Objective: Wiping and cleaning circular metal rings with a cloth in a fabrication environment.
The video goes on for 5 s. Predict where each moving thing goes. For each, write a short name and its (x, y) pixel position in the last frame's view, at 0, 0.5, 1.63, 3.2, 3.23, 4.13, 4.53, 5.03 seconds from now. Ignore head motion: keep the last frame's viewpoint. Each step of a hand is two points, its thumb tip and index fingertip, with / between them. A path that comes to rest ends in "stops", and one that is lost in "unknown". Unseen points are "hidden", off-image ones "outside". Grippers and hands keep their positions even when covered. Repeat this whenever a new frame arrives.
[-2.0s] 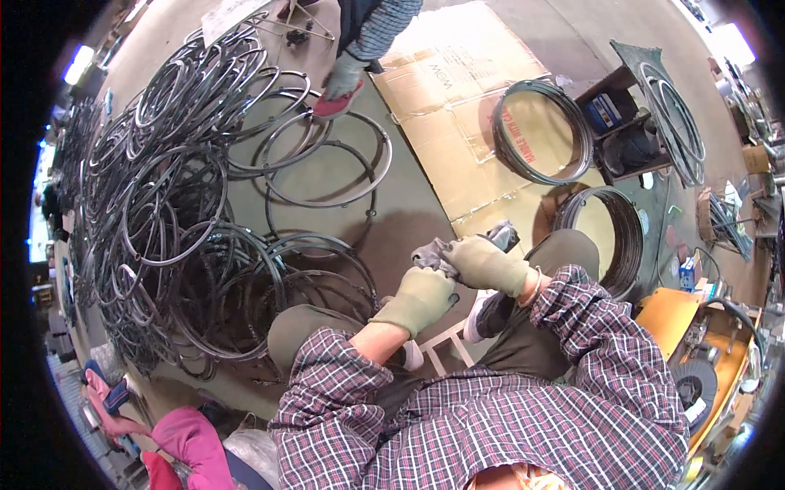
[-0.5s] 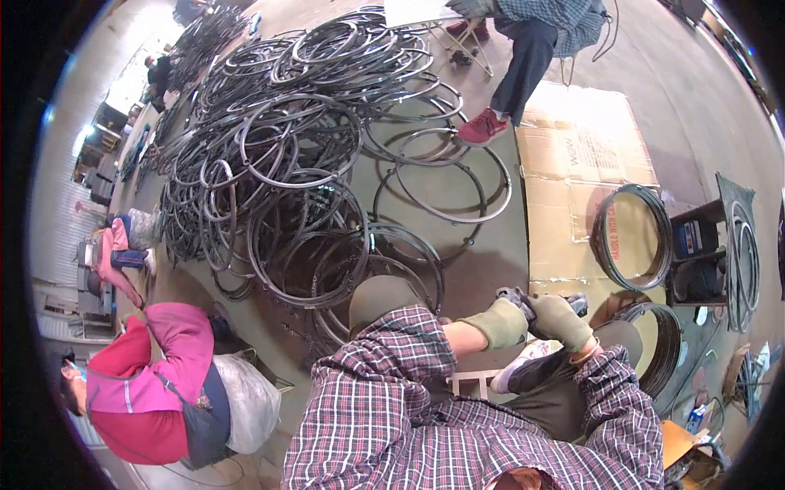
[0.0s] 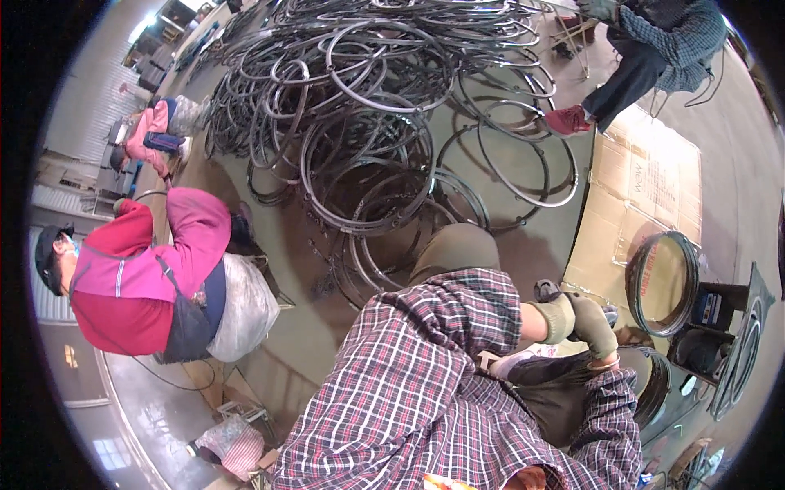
grey cleaning cloth: (551, 292) (559, 298) (564, 295) (635, 173) (635, 173) (601, 146) (572, 195) (658, 197)
dark metal ring: (368, 168) (368, 168) (324, 127) (479, 216) (465, 221) (462, 244) (433, 194) (438, 208)
left hand: (542, 330)/(547, 319) (571, 245)/(590, 219) (271, 118)/(266, 108) (288, 242)/(286, 207) (309, 237)/(305, 202) (383, 260)/(370, 222) (271, 214)/(270, 190) (265, 246)/(259, 204)
right hand: (562, 316)/(563, 301) (567, 307)/(565, 296) (568, 305)/(569, 299) (627, 198)/(641, 166) (629, 195)/(648, 159) (604, 184)/(622, 136) (552, 222)/(553, 211) (634, 235)/(649, 216)

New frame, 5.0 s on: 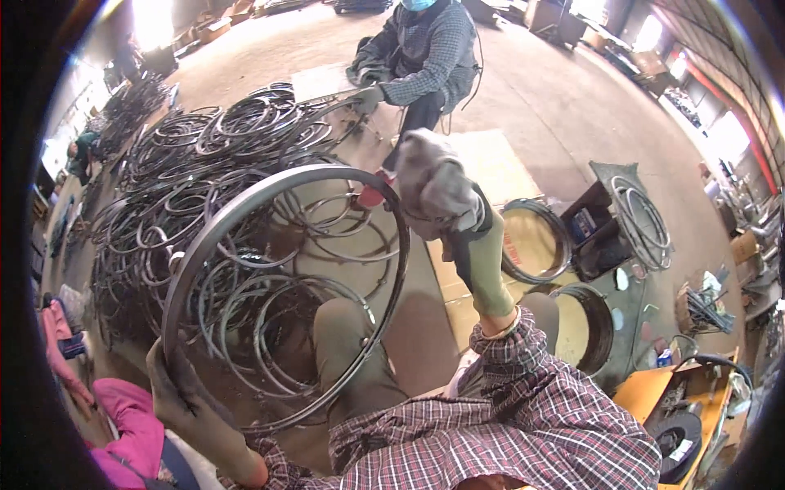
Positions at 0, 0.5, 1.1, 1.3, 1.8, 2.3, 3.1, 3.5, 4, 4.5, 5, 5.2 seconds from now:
grey cleaning cloth: (435, 186) (279, 227) (268, 219) (281, 217) (272, 224) (270, 214) (277, 226) (266, 234) (274, 218) (296, 219) (374, 177) (278, 226)
dark metal ring: (286, 298) (284, 294) (269, 275) (270, 277) (270, 290) (270, 284) (275, 286) (265, 295) (273, 297) (296, 285) (296, 295) (292, 325)
left hand: (176, 358)/(162, 332) (189, 347)/(177, 320) (198, 346)/(186, 326) (200, 352)/(187, 327) (206, 408)/(193, 352) (211, 298)/(199, 258) (234, 356)/(216, 316) (212, 263)/(208, 228) (173, 368)/(168, 342) (180, 365)/(168, 328) (195, 316)/(180, 300) (205, 329)/(187, 309)
right hand: (435, 225)/(440, 204) (302, 264)/(247, 208) (289, 240)/(245, 196) (298, 265)/(250, 203) (277, 237)/(260, 203) (286, 231)/(270, 197) (300, 251)/(269, 209) (284, 231)/(270, 190) (257, 243)/(239, 213) (279, 236)/(258, 202) (360, 202)/(361, 164) (313, 220)/(273, 173)

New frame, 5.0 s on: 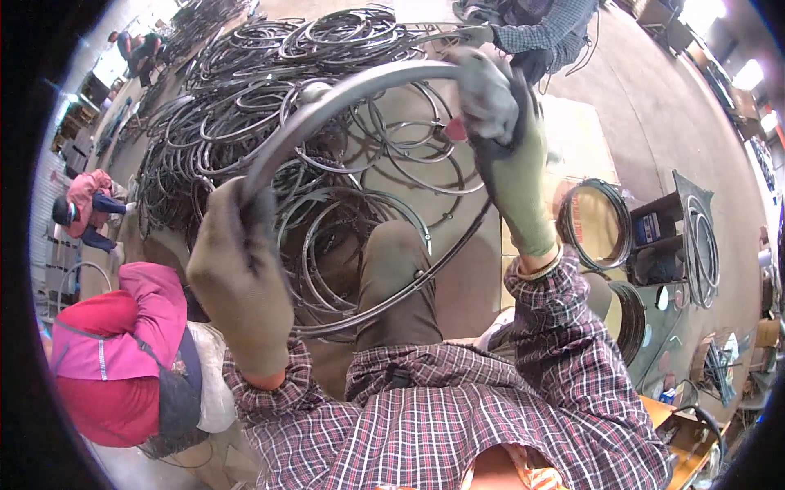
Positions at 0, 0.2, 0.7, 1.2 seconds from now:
grey cleaning cloth: (486, 98) (374, 118) (419, 95) (475, 157)
dark metal ring: (374, 200) (366, 233) (414, 228) (353, 226)
left hand: (243, 205)/(229, 185) (254, 220)/(236, 193) (276, 234)/(258, 201) (215, 282)/(204, 258)
right hand: (464, 120)/(474, 81) (413, 122)/(388, 55) (449, 148)/(453, 87) (472, 169)/(466, 158)

